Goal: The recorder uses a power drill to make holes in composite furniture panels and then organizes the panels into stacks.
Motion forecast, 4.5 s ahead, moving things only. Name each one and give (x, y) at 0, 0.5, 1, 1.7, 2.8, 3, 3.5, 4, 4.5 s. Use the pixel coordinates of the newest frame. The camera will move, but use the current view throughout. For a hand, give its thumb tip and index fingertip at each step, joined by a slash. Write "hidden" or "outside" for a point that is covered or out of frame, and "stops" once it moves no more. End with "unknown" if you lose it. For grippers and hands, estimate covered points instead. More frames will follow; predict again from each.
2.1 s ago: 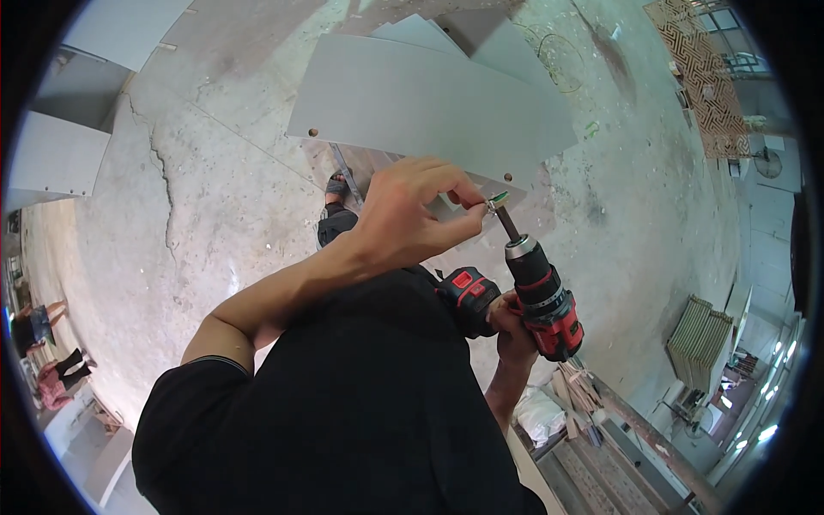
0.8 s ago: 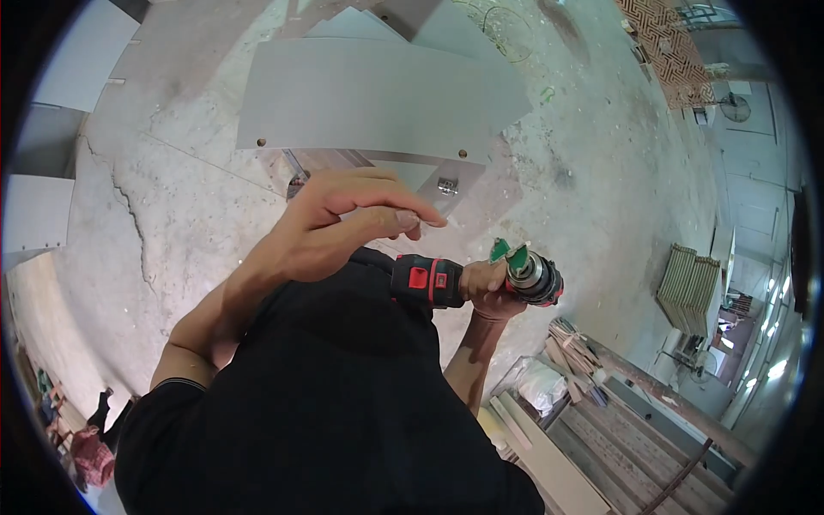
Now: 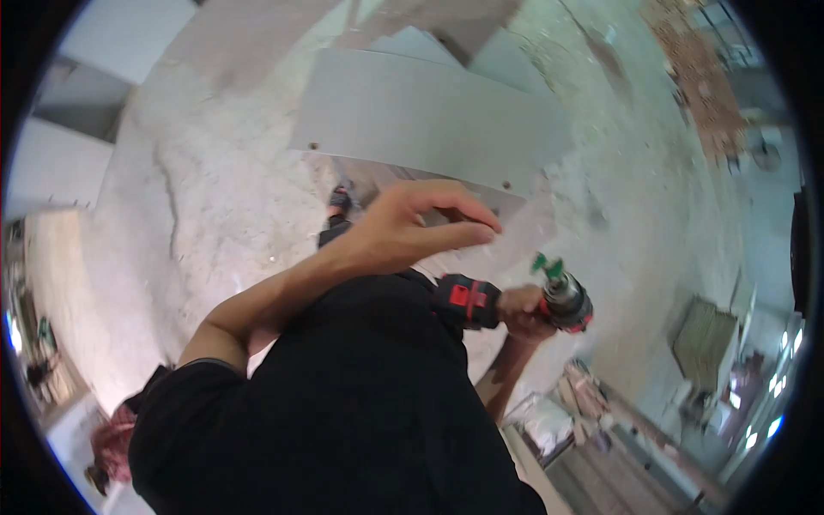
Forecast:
red and black cordless drill: (556, 303) (572, 289) (564, 282) (558, 270) (463, 204) (452, 196) (435, 184) (436, 172) (428, 173)
left hand: (484, 235)/(490, 231) (391, 180)/(393, 186) (289, 259)/(291, 256) (282, 194)/(287, 197) (235, 195)/(236, 209) (235, 226)/(235, 235) (232, 224)/(238, 236) (241, 238)/(240, 244) (233, 223)/(236, 228)
right hand: (530, 322)/(531, 312) (537, 304)/(540, 293) (534, 297)/(534, 283) (525, 287)/(524, 271) (430, 255)/(430, 245) (422, 250)/(425, 243) (412, 236)/(407, 239) (411, 230)/(416, 224) (405, 222)/(403, 234)

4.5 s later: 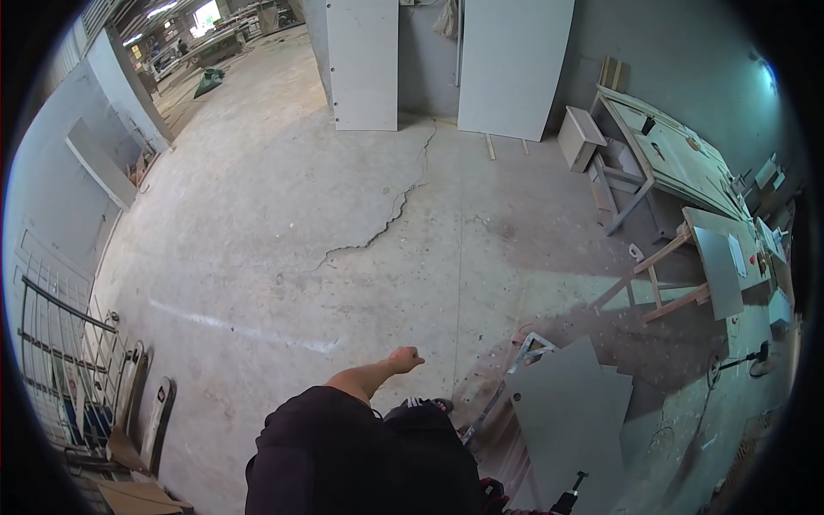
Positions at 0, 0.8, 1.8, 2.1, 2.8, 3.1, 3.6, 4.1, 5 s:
red and black cordless drill: (563, 503) outside outside outside outside outside outside stops
left hand: (420, 362)/(415, 364) (430, 363)/(434, 360) (518, 426)/(515, 429) (566, 465)/(565, 459) (579, 452)/(576, 448) (579, 453)/(576, 450) stops
right hand: outside outside/(533, 509) outside outside outside (447, 512)/(447, 513) outside outside outside

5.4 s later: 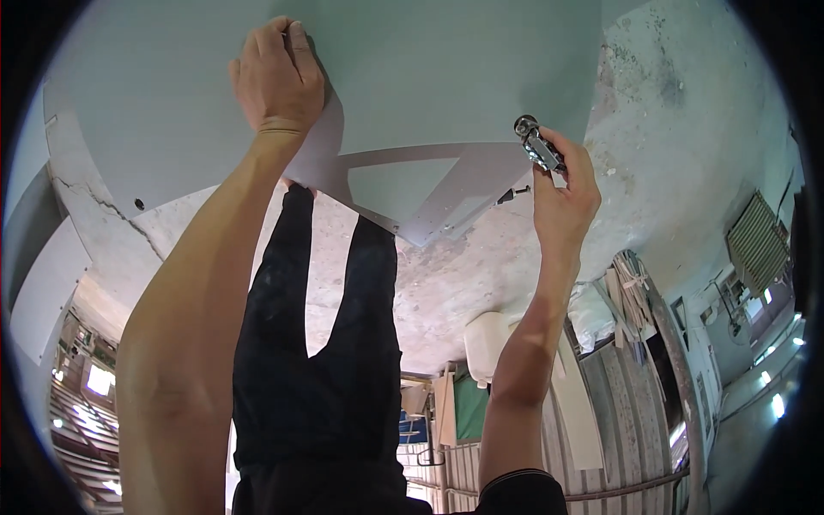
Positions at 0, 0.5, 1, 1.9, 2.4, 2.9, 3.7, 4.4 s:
metal cabinet hinge: (539, 147) (531, 128) (528, 125) (525, 125) (506, 113) (525, 121) (516, 119) (594, 171)
right hand: (543, 161)/(548, 132) (539, 147)/(541, 119) (539, 144)/(537, 112) (531, 136)/(531, 112) (529, 136)/(512, 108) (546, 126)/(550, 109) (536, 138)/(527, 116) (603, 193)/(609, 158)

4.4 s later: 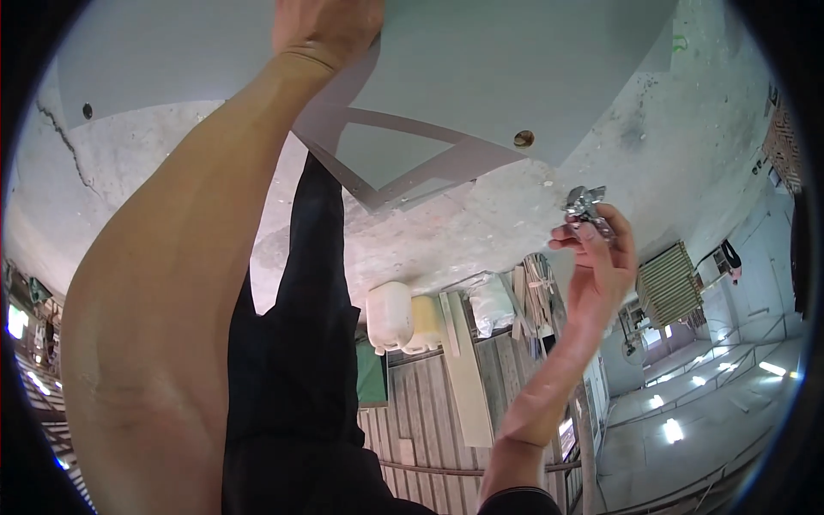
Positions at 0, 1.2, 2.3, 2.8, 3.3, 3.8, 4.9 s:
metal cabinet hinge: (587, 212) (43, 187) (57, 151) (56, 153) (43, 168) (40, 148) hidden
left hand: outside (110, 162)/(115, 155) (85, 128)/(100, 110) (81, 108)/(100, 89) (80, 110)/(99, 90) (82, 103)/(96, 95) (73, 98)/(99, 89)
right hand: (584, 228)/(595, 203) (96, 146)/(104, 117) (91, 122)/(91, 100) (89, 119)/(89, 99) (98, 125)/(80, 101) (112, 124)/(98, 107) (75, 138)/(62, 123)

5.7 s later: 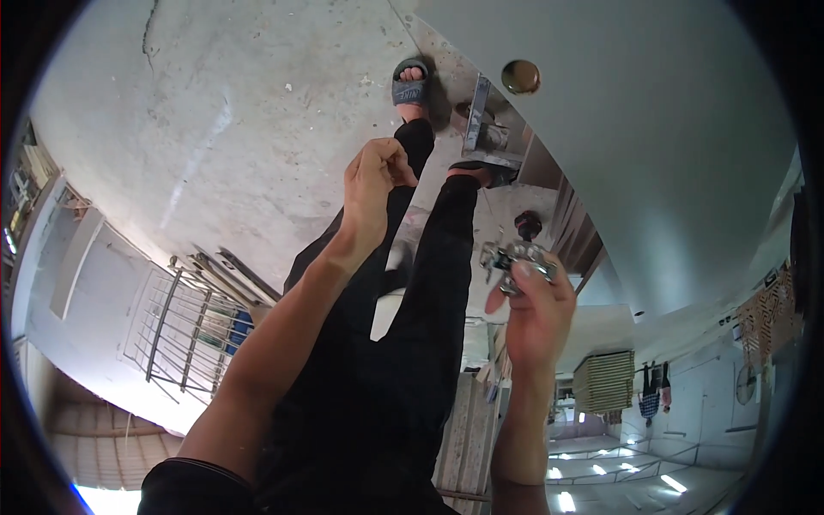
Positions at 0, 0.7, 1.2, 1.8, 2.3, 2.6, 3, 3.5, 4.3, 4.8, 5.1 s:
metal cabinet hinge: (518, 264) (492, 147) (510, 205) (539, 171) (542, 181) (544, 187) (546, 195) (546, 195) (546, 195) hidden hidden
left hand: (384, 143)/(402, 151) (433, 198)/(438, 199) (448, 204)/(444, 223) (479, 227)/(478, 228) (484, 235)/(487, 235) (472, 245)/(475, 252) (392, 317)/(399, 296) (402, 414)/(416, 406) (423, 413)/(429, 413) (485, 407)/(478, 405) (492, 360)/(476, 361)
right hand: (523, 265)/(519, 249) (482, 154)/(481, 147) (509, 212)/(503, 207) (542, 171)/(536, 161) (529, 183)/(522, 173) (496, 213)/(492, 206) (526, 293)/(520, 294) (488, 396)/(485, 396) (419, 367)/(417, 363) (396, 356)/(394, 352) (443, 364)/(441, 358)

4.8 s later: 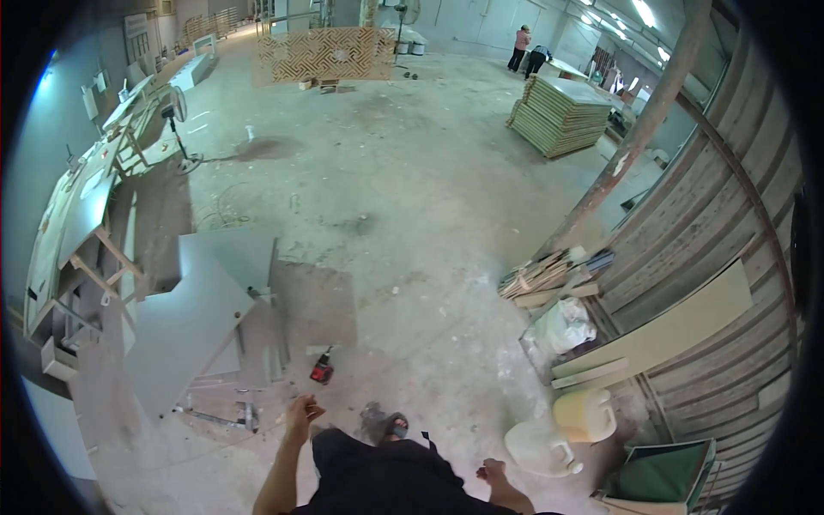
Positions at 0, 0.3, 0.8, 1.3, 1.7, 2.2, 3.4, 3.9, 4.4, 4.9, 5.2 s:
grey panel with two hinge holes: (187, 328) (187, 328) (187, 328) (187, 328) (187, 328) (187, 328) (200, 341) (208, 326) (221, 311) (215, 304) (210, 257)
left hand: (307, 396)/(313, 402) (291, 400)/(302, 411) (299, 325)/(303, 329) (272, 294)/(277, 296) (270, 301)/(270, 307) (330, 318)/(342, 326) (242, 332)/(251, 337) (237, 332)/(248, 341) (262, 318)/(272, 320) (253, 310)/(265, 303) (239, 277)/(252, 278)
right hand: (484, 461)/(482, 462) (463, 409)/(463, 411) (454, 348)/(452, 354) (419, 281)/(421, 287) (396, 218)/(397, 222) (320, 187)/(322, 191) (196, 269)/(203, 269) (223, 256)/(231, 258) (244, 240)/(256, 243) (222, 244)/(237, 249) (234, 206)/(243, 216)

